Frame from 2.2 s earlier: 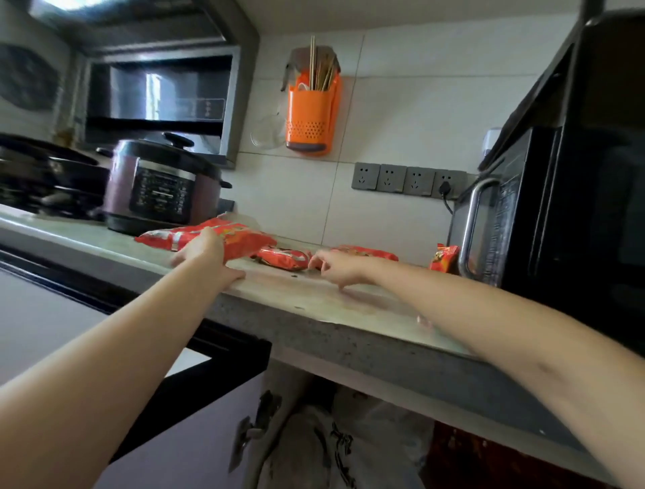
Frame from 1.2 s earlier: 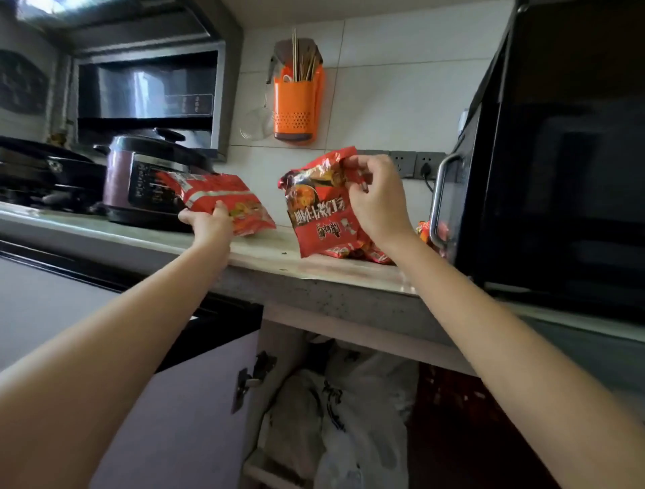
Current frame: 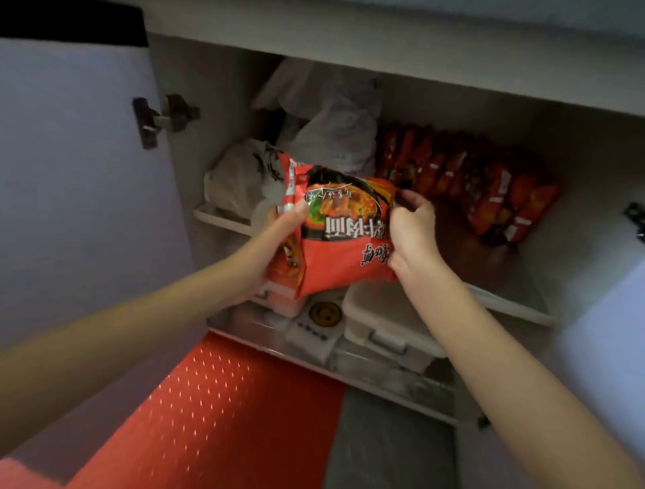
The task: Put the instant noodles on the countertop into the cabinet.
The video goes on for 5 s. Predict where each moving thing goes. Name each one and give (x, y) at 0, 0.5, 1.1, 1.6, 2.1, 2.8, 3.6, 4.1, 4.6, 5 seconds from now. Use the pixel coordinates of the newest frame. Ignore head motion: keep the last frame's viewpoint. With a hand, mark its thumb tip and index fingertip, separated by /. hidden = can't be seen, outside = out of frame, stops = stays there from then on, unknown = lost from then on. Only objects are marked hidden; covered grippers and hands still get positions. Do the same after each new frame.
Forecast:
red instant noodle packet: (289, 230) (331, 201) (395, 193) (406, 178) (441, 175) (453, 177) (457, 173) (461, 169) hidden hidden
red instant noodle packet: (345, 230) (379, 222) (429, 208) (436, 191) (462, 185) (470, 187) (476, 183) (482, 181) hidden hidden
left hand: (320, 203)/(331, 202) (372, 228)/(366, 205) (429, 237)/(408, 192) (440, 208)/(403, 179) (474, 197)/(431, 175) (467, 203)/(443, 173) (462, 209)/(437, 157) (344, 153)/(337, 168) outside outside
right hand: (389, 205)/(397, 189) (427, 199)/(442, 179) (474, 204)/(480, 189) (484, 242)/(481, 239) (483, 236)/(488, 227) (481, 236)/(487, 230) (480, 235)/(490, 230) (414, 217)/(411, 213) outside outside

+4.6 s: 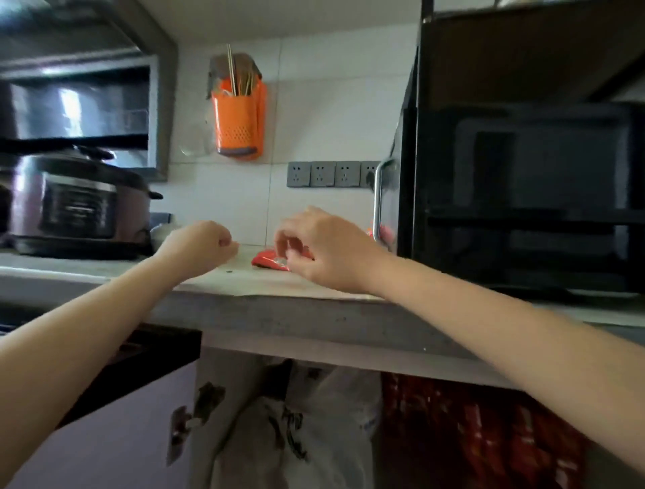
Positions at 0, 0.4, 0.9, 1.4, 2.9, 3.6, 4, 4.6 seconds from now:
red instant noodle packet: (274, 259) (274, 259) (279, 256) (273, 258) (195, 263) (202, 261) (207, 255) (261, 250)
red instant noodle packet: (385, 235) (385, 235) (385, 235) (385, 235) (385, 235) (348, 248) (314, 238) (256, 198)
left hand: (236, 244)/(222, 259) (243, 270)/(227, 280) (239, 264)/(229, 252) (231, 262)/(214, 240) (205, 257)/(210, 231) (218, 263)/(219, 234) (219, 254)/(220, 229) (262, 259)/(252, 220)
right hand: (288, 251)/(281, 255) (290, 257)/(274, 252) (286, 262)/(294, 261) (277, 269)/(293, 253) (342, 268)/(348, 266) (337, 257)/(329, 227) (327, 209)/(328, 208) (300, 220)/(297, 213)

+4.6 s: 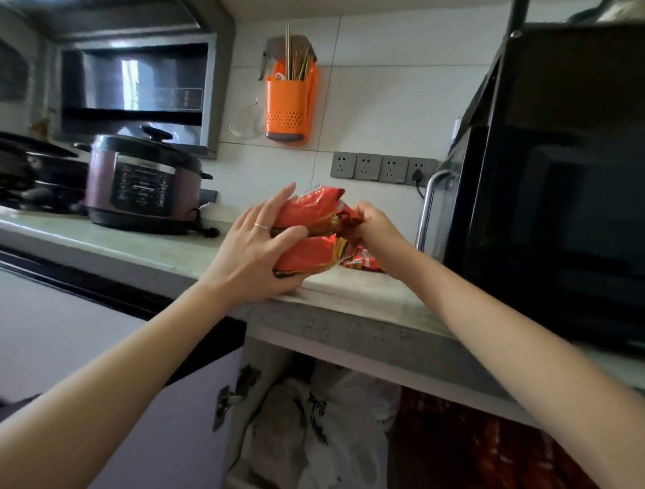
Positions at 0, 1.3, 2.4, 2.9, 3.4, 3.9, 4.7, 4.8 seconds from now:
red instant noodle packet: (307, 255) outside (404, 450) (430, 411) (449, 415) (453, 415) (454, 421) (463, 430)
red instant noodle packet: (310, 212) outside (446, 487) (454, 423) (471, 425) (473, 431) (478, 436) (486, 446)
left hand: (311, 273)/(306, 234) outside/(456, 462) (434, 464)/(388, 434) (454, 440)/(412, 404) (482, 445)/(435, 401) (476, 445)/(447, 403) (483, 470)/(442, 403) outside/(448, 415)
right hand: (348, 232)/(347, 226) outside outside outside outside stops

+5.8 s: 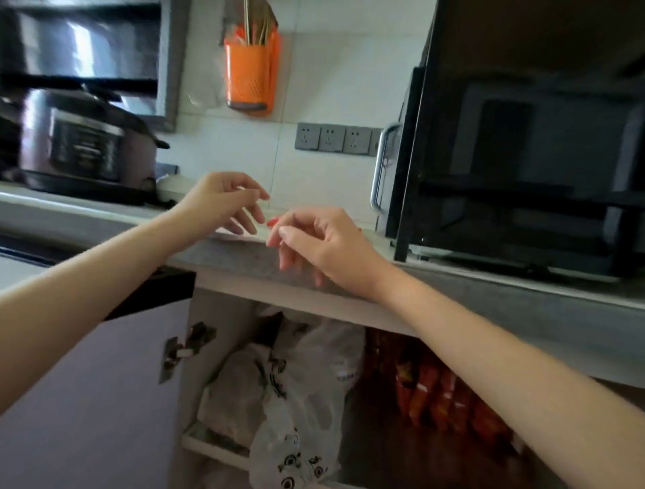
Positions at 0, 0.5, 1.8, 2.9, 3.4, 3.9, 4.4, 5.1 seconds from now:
red instant noodle packet: (274, 222) (274, 222) (230, 207) (237, 252) (334, 481) outside (394, 475) (358, 352)
red instant noodle packet: hidden (325, 221) (282, 216) (334, 322) outside outside outside (381, 376)
left hand: (257, 195)/(266, 200) (251, 225)/(247, 226) (248, 220)/(227, 211) (266, 293)/(254, 252) (355, 452)/(371, 484) outside (422, 469)/(426, 470) (392, 382)/(353, 350)
right hand: (281, 236)/(271, 254) (298, 206)/(289, 195) (255, 201)/(238, 213) (294, 162)/(276, 130) (372, 384)/(375, 381) (415, 432)/(424, 404) (451, 464)/(403, 457) (439, 460)/(444, 439)

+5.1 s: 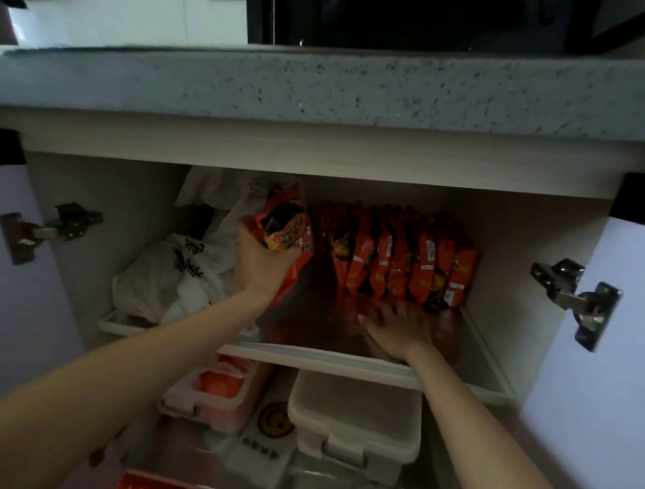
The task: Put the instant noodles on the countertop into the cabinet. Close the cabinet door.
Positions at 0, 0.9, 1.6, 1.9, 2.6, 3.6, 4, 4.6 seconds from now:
red instant noodle packet: (264, 217) (317, 238) (315, 238) (314, 240) (295, 256) hidden hidden hidden
red instant noodle packet: (287, 237) (331, 244) (331, 247) (331, 248) (314, 256) hidden hidden hidden
white cabinet door with black trim: (30, 313) (30, 313) (30, 313) (30, 313) (30, 313) (30, 313) outside outside
left hand: (304, 244)/(262, 217) (349, 267)/(302, 222) (334, 242)/(310, 224) (336, 244)/(305, 224) (148, 393)/(150, 403) (12, 354)/(38, 355) outside outside
right hand: (361, 314)/(375, 298) (361, 313)/(373, 295) (361, 313)/(373, 295) (360, 313)/(373, 294) (308, 314)/(313, 313) (81, 364)/(101, 373) outside outside

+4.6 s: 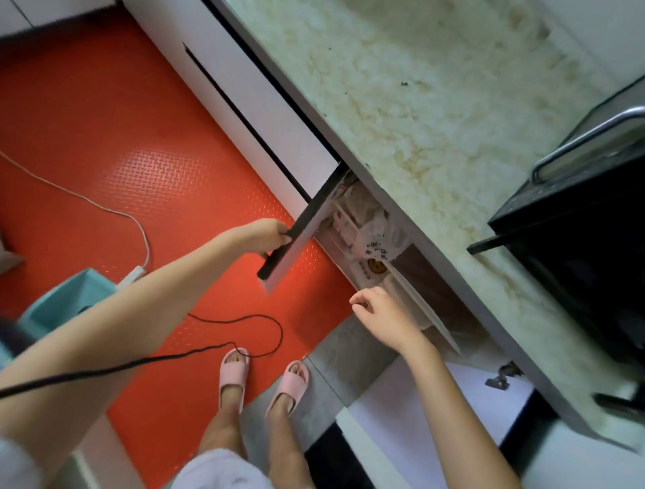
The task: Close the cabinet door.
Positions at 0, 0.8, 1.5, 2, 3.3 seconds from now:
white cabinet door with black trim: (300, 234) (370, 239) (374, 237) stops
white cabinet door with black trim: (443, 423) (443, 423) (447, 432) (443, 422) (448, 336)
left hand: (286, 237)/(286, 241) (392, 257)/(403, 254) (388, 268)/(405, 255) (415, 345)/(425, 347) (431, 318)/(432, 288)
right hand: (356, 304)/(349, 301) (432, 389)/(424, 380) (481, 454)/(521, 449) (469, 485)/(469, 467) (481, 392)/(478, 371)

